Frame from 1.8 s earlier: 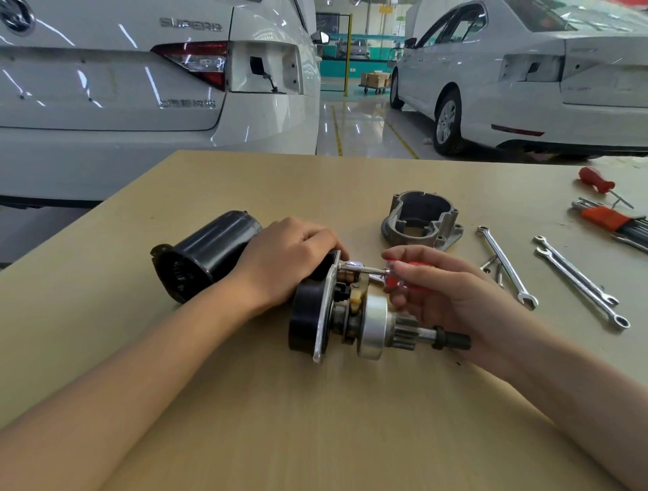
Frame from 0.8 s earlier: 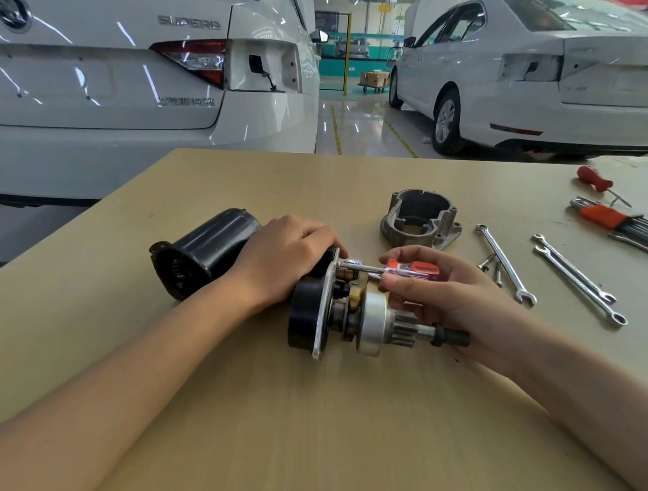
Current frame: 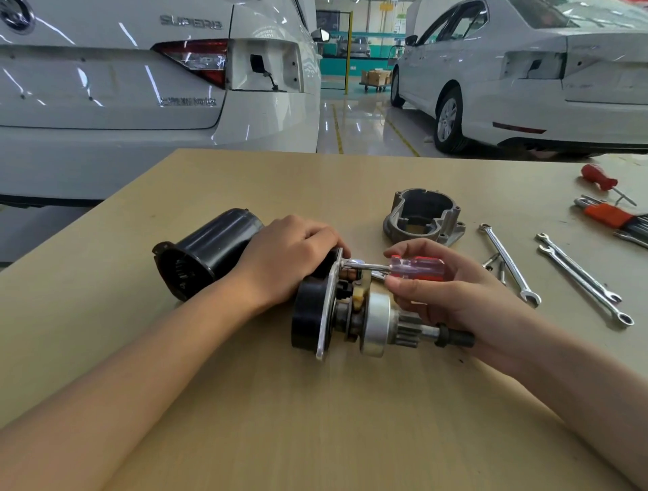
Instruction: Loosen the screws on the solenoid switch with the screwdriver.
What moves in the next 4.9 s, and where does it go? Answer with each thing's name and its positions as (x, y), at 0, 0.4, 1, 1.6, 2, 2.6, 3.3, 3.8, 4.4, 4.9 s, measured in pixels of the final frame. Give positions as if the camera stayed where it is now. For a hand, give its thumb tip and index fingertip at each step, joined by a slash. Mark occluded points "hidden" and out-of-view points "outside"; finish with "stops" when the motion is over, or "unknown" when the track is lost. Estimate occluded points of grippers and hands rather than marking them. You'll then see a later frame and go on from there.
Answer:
left hand: (337, 231)/(356, 262) (338, 232)/(356, 262) (337, 231)/(356, 262) (337, 231)/(356, 262) (337, 230)/(356, 261) (340, 231)/(357, 262) (362, 235)/(368, 263) (372, 262)/(371, 264) (366, 238)/(376, 263) (374, 269)/(378, 268)
right hand: (391, 295)/(381, 261) (395, 259)/(372, 260) (396, 264)/(369, 265) (391, 297)/(378, 263) (402, 265)/(376, 258) (390, 282)/(377, 255) (396, 282)/(389, 255) (403, 245)/(380, 237) (382, 296)/(387, 261) (392, 261)/(370, 249)

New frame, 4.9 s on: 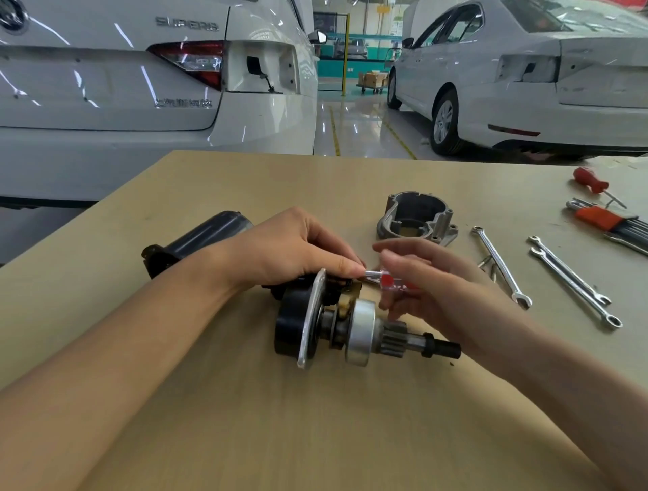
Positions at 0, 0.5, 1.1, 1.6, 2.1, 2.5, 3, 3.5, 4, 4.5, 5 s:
left hand: (366, 272)/(370, 271) (360, 233)/(367, 269) (357, 267)/(366, 273) (363, 268)/(367, 273) (362, 262)/(367, 270) (367, 273)/(368, 275) (361, 269)/(366, 272) (369, 277)/(367, 276) stops
right hand: (383, 265)/(362, 252) (379, 299)/(386, 278) (384, 257)/(372, 286) (380, 307)/(388, 275) (381, 291)/(376, 279) (373, 307)/(373, 274) (377, 281)/(368, 288) (369, 305)/(372, 275) (384, 268)/(379, 295) (386, 317)/(371, 277) (371, 314)/(370, 293)

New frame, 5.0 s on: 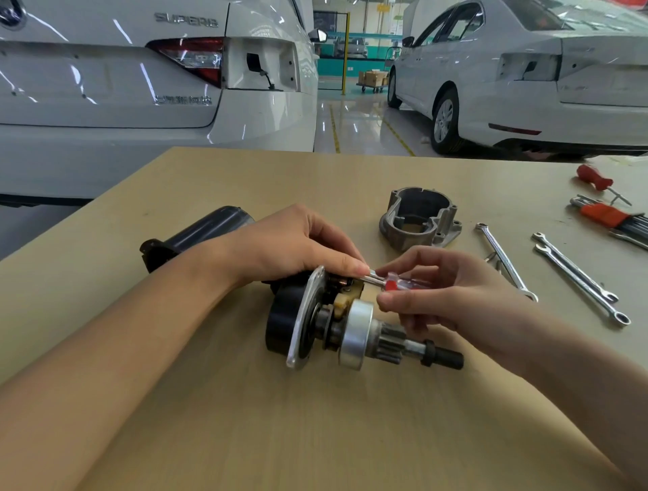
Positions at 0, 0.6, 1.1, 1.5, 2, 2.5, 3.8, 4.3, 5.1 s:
screwdriver with red and clear handle: (394, 283) (395, 281) (394, 282) (394, 277) (390, 271) (391, 283) (393, 275) (389, 276) (392, 288)
left hand: (370, 272)/(374, 273) (370, 274)/(375, 277) (366, 233)/(373, 268) (336, 209)/(346, 224) (346, 218)/(346, 261) (346, 229)/(345, 263) (341, 229)/(343, 262) stops
right hand: (375, 311)/(374, 289) (383, 253)/(373, 293) (379, 313)/(386, 282) (376, 303)/(374, 263) (380, 290)/(373, 272) (387, 258)/(364, 283) (379, 285)/(363, 262) (375, 279)/(376, 266) (383, 267)/(377, 283)

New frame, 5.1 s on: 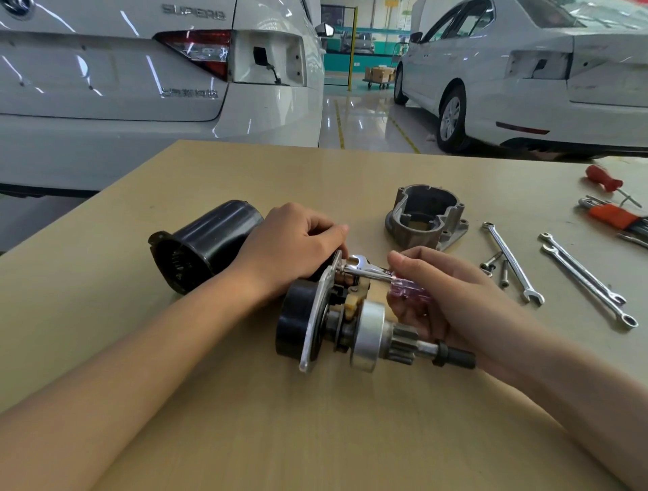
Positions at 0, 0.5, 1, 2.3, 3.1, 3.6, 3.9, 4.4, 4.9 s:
screwdriver with red and clear handle: (399, 284) (400, 269) (398, 277) (400, 268) (399, 268) (399, 275) (399, 278) (398, 270) (399, 269)
left hand: (347, 225)/(349, 258) (346, 225)/(348, 257) (346, 225)/(348, 258) (356, 243)/(365, 264) (353, 244)/(361, 263) stops
right hand: (390, 263)/(383, 279) (390, 294)/(377, 260) (391, 266)/(375, 269) (394, 270)/(387, 264) (395, 283)/(377, 262) (386, 296)/(382, 274) (391, 306)/(379, 274) (385, 283)/(378, 260) (389, 293)/(380, 263)

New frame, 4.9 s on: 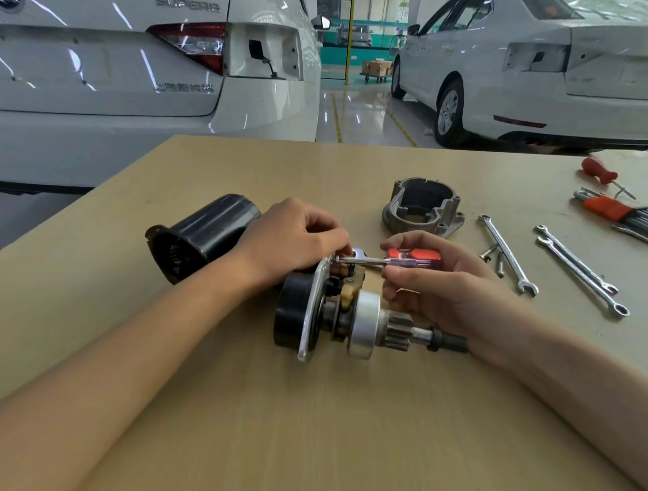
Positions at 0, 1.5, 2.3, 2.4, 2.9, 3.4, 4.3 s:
screwdriver with red and clear handle: (395, 259) (397, 268) (391, 271) (391, 271) (395, 264) (394, 267) (392, 276)
left hand: (349, 235)/(356, 254) (354, 249)/(347, 259) (354, 252)/(348, 262) (352, 252)/(347, 261) (352, 247)/(349, 262) (349, 248)/(342, 265) (343, 246)/(344, 264)
right hand: (385, 282)/(377, 253) (382, 294)/(369, 254) (383, 264)/(384, 259) (383, 267)/(385, 260) (382, 286)/(391, 273) (371, 290)/(373, 258) (365, 304)/(381, 275)

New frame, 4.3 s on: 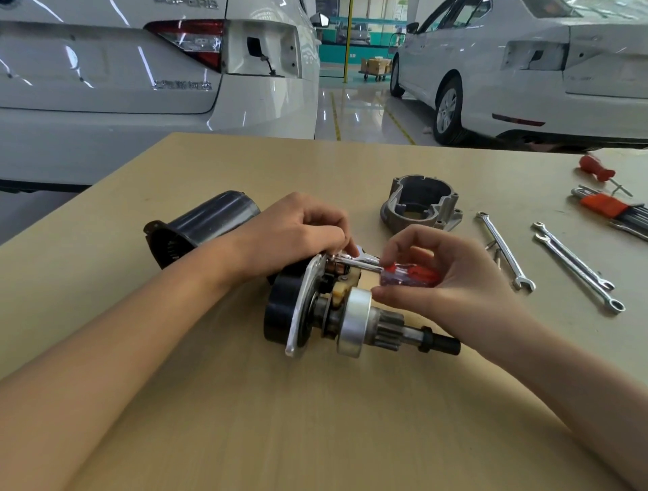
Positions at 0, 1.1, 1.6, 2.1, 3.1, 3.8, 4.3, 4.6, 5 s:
screwdriver with red and clear handle: (391, 272) (394, 261) (393, 258) (427, 255) (381, 257) (491, 236) (510, 237) (513, 240) (561, 260)
small solenoid screw: (332, 257) (332, 257) (332, 257) (332, 257) (332, 258) hidden hidden hidden (526, 217)
left hand: (343, 242)/(343, 261) (345, 242)/(337, 262) (342, 241)/(336, 262) (345, 242)/(337, 264) (334, 227)/(333, 253) stops
right hand: (365, 300)/(380, 271) (371, 285)/(368, 251) (369, 271)/(364, 244) (397, 260)/(412, 251) (329, 265)/(336, 267) (462, 260)/(471, 262) (491, 255)/(525, 273) (492, 259)/(523, 275) (525, 221)/(523, 243)

